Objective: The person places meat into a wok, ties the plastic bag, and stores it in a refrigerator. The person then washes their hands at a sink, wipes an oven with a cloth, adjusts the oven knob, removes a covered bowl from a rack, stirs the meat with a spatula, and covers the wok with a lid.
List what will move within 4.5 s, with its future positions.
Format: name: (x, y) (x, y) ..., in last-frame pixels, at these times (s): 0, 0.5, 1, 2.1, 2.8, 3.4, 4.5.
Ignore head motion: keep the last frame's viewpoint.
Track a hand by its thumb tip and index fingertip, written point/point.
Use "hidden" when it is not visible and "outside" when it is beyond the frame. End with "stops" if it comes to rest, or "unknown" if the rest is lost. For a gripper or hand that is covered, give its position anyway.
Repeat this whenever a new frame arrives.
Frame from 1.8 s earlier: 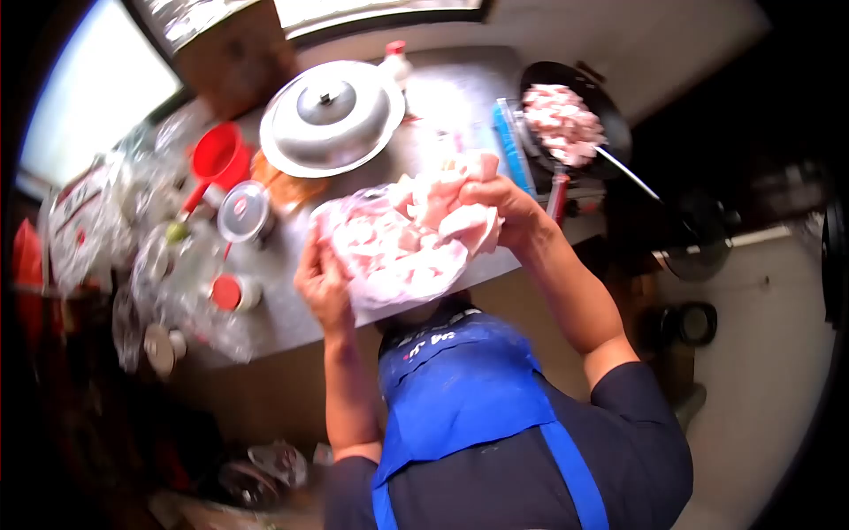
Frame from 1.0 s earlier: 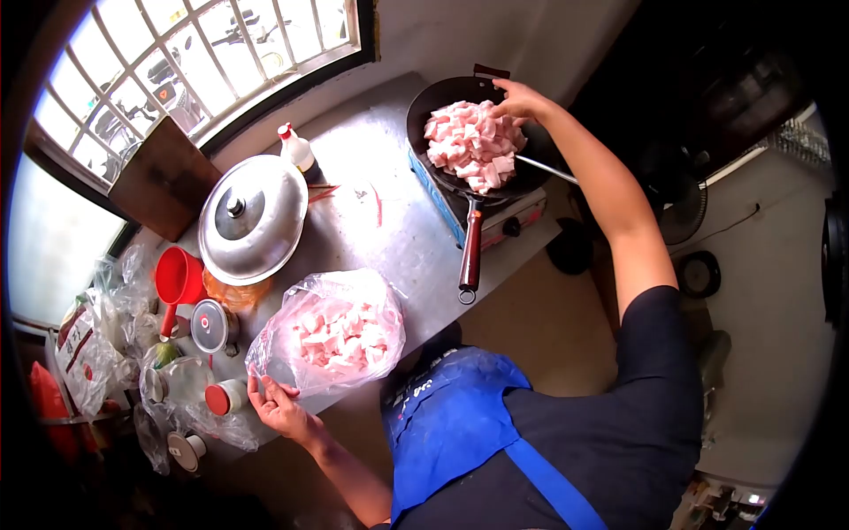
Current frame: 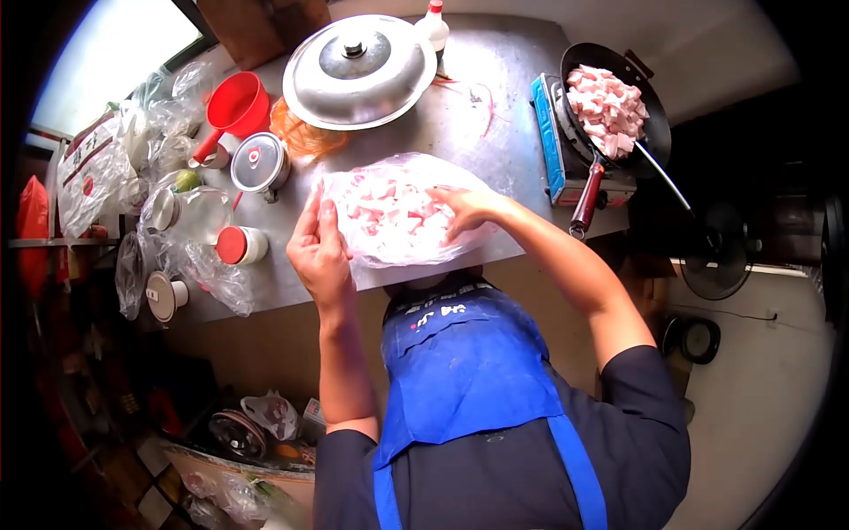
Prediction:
translucent plastic bag of meat: (405, 212) (421, 220) (423, 219) (405, 216) (404, 226) (431, 215) (431, 215)
long metal spatula: (661, 172) (661, 172) (661, 172) (661, 172) (661, 172) (661, 172) (680, 170)
handful of raw meat chunks: hidden hidden hidden (411, 230) (466, 156) (608, 105) hidden
left hand: (330, 203)/(322, 183) (373, 248)/(356, 216) (375, 220)/(364, 188) (338, 209)/(332, 185) (332, 215)/(326, 195) (350, 256)/(329, 249) (707, 191)/(708, 191)
right hand: (449, 239)/(429, 191) (413, 250)/(403, 214) (421, 246)/(414, 228) (390, 238)/(379, 226) (444, 161)/(432, 145) (610, 96)/(604, 73) (647, 139)/(634, 109)

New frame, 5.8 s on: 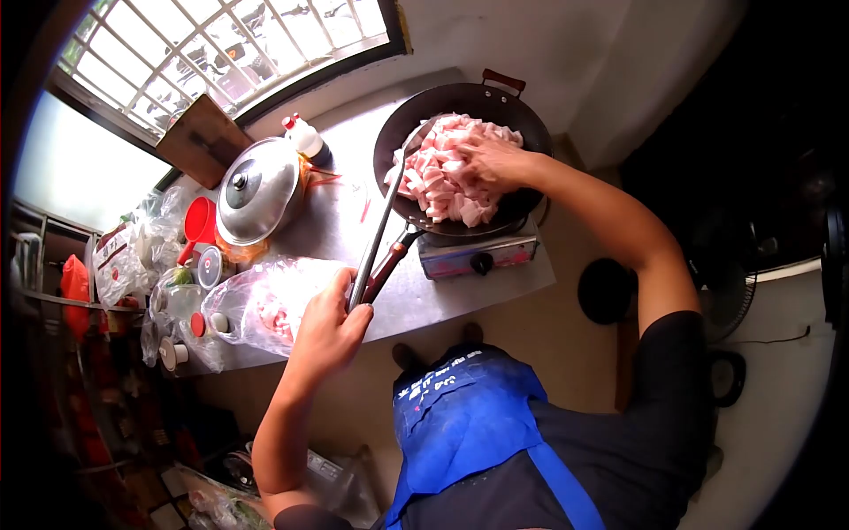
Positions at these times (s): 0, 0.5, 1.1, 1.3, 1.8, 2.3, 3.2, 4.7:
translucent plastic bag of meat: (269, 307) (269, 307) (269, 307) (269, 307) (269, 307) (269, 307) (269, 307) (287, 306)
long metal spatula: (385, 212) (379, 205) (392, 226) (408, 229) (447, 231) (446, 229) (465, 205) (446, 208)
left hand: (363, 310)/(362, 290) (358, 306)/(358, 286) (375, 316)/(365, 285) (399, 317)/(391, 293) (473, 305)/(461, 292) (462, 304)/(448, 283) (485, 288)/(462, 266) (260, 315)/(260, 307)
right hand: (480, 189)/(462, 179) (447, 182)/(431, 173) (477, 124)/(475, 116) (486, 157)/(475, 152) (461, 181)/(431, 172) (446, 193)/(433, 197) (526, 139)/(512, 121) (324, 308)/(329, 306)

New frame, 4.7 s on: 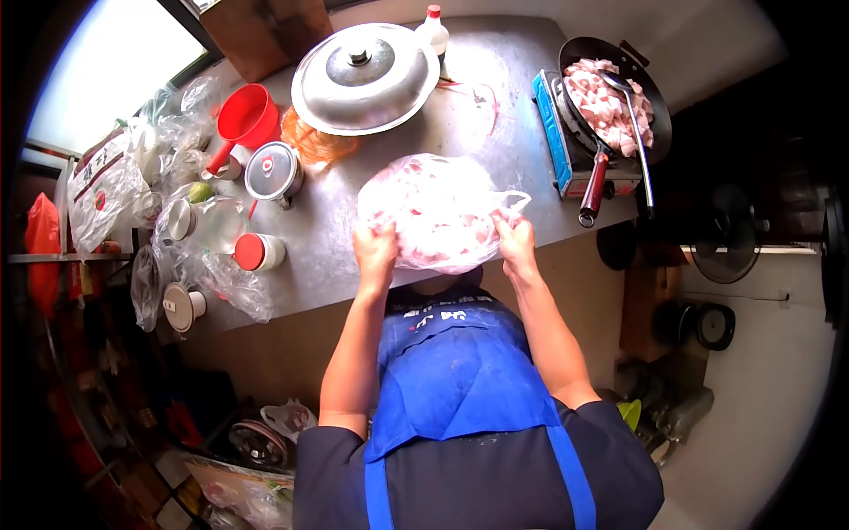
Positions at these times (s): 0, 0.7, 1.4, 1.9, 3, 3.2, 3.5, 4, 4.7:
translucent plastic bag of meat: (431, 212) (408, 198) (441, 205) (445, 205) (416, 211) stops
small bunch of raw meat pieces: hidden hidden hidden hidden hidden hidden hidden (397, 248) (409, 233)
left hand: (397, 223)/(387, 214) (285, 193)/(278, 167) (374, 214)/(384, 222) (400, 238)/(393, 223) (363, 231)/(363, 231) (362, 232)/(364, 232) (361, 233)/(361, 231) (367, 234)/(369, 225) (360, 229)/(359, 216)
right hand: (492, 214)/(488, 214) (516, 128)/(498, 136) (490, 216)/(486, 202) (411, 251)/(391, 235) (420, 235)/(405, 218) (421, 239)/(407, 226) (423, 226)/(413, 212) (408, 257)/(399, 237) (410, 247)/(394, 233)

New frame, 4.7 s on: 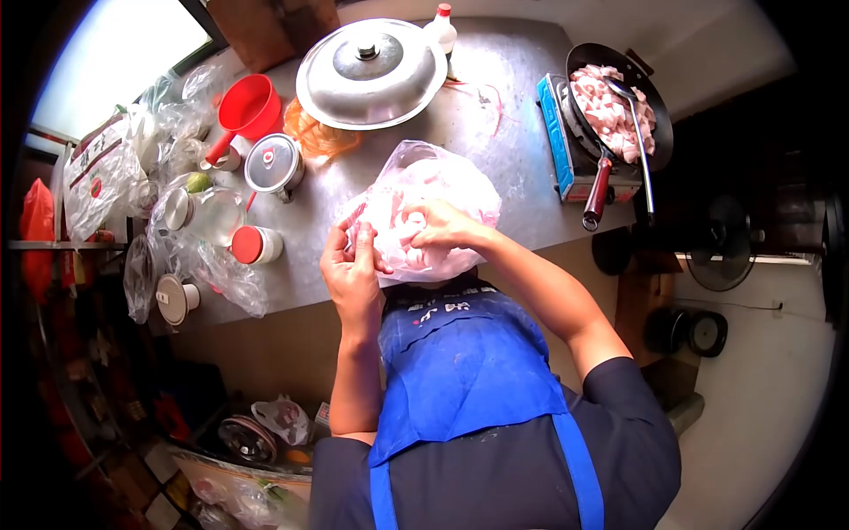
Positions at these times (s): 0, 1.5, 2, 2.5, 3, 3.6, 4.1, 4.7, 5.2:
translucent plastic bag of meat: (424, 212) (438, 212) (428, 212) (438, 223) (453, 221) (442, 227) (448, 229) (430, 224) (422, 224)
small bunch of raw meat pieces: (413, 231) (623, 80) hidden hidden hidden hidden hidden hidden hidden
left hand: (367, 225)/(365, 211) (390, 251)/(375, 252) (408, 243)/(406, 241) (387, 244)/(390, 250) (408, 182)/(398, 146) (399, 224)/(381, 198) (427, 220)/(409, 181) (469, 240)/(470, 202) (447, 205)/(447, 213)
right hand: (413, 245)/(398, 230) (644, 68)/(644, 61) (469, 192)/(473, 170) (502, 216)/(486, 206) (517, 212)/(511, 203) (470, 252)/(468, 226) (499, 228)/(492, 220) (459, 250)/(453, 245) (449, 210)/(445, 207)

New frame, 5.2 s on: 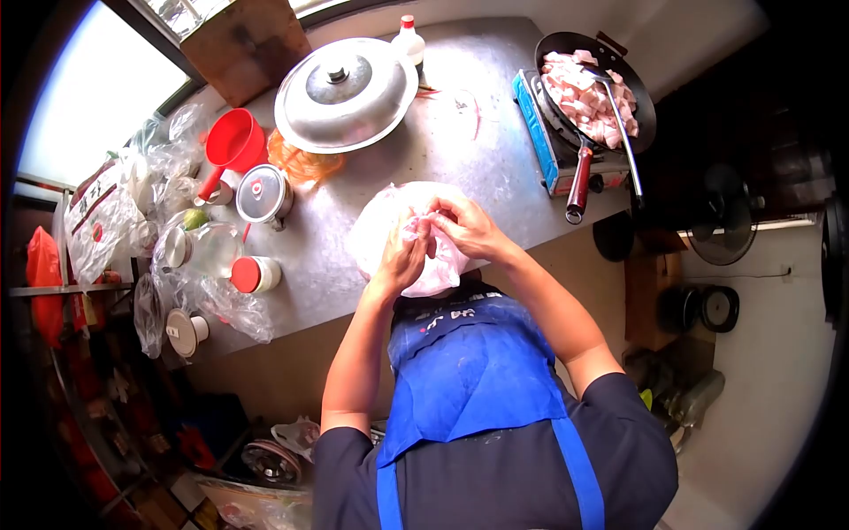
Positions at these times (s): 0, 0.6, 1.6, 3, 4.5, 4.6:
translucent plastic bag of meat: (405, 238) (426, 231) (421, 236) (523, 355) (500, 414) (501, 413)
left hand: (426, 218)/(428, 225) (418, 246)/(408, 245) (380, 276)/(380, 282) (498, 430)/(503, 436) (509, 440)/(519, 452) (510, 439)/(518, 452)
right hand: (431, 221)/(426, 218) (426, 276)/(428, 270) (450, 201)/(453, 205) (594, 192)/(595, 188) stops

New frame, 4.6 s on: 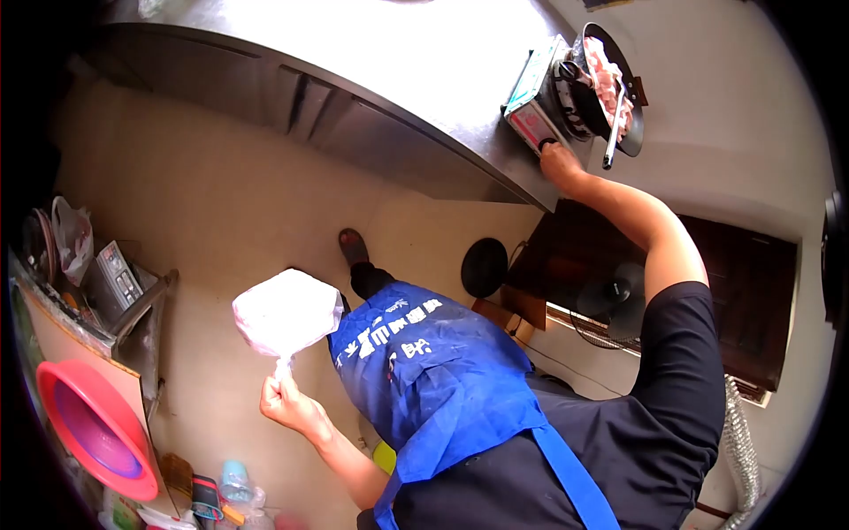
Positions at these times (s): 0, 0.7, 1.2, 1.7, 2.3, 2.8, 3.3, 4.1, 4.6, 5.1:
translucent plastic bag of meat: (287, 314) (279, 325) (295, 315) (304, 328) (303, 327) (303, 326) (299, 326) (332, 454) outside outside
black stove knob: (548, 146) (548, 147) (547, 146) (547, 147) (548, 148) (549, 148) (548, 148) (574, 154) hidden hidden
left hand: (278, 369)/(283, 399) (275, 377)/(277, 401) (287, 369)/(290, 400) (297, 375)/(299, 402) unknown
right hand: (549, 159)/(553, 159) (542, 154)/(551, 159) (548, 152)/(549, 156) (546, 150)/(553, 161) (550, 148)/(548, 165) (550, 147)/(549, 165) (548, 147)/(552, 160) (433, 229)/(433, 222) (350, 320)/(350, 315) (267, 497)/(265, 494)

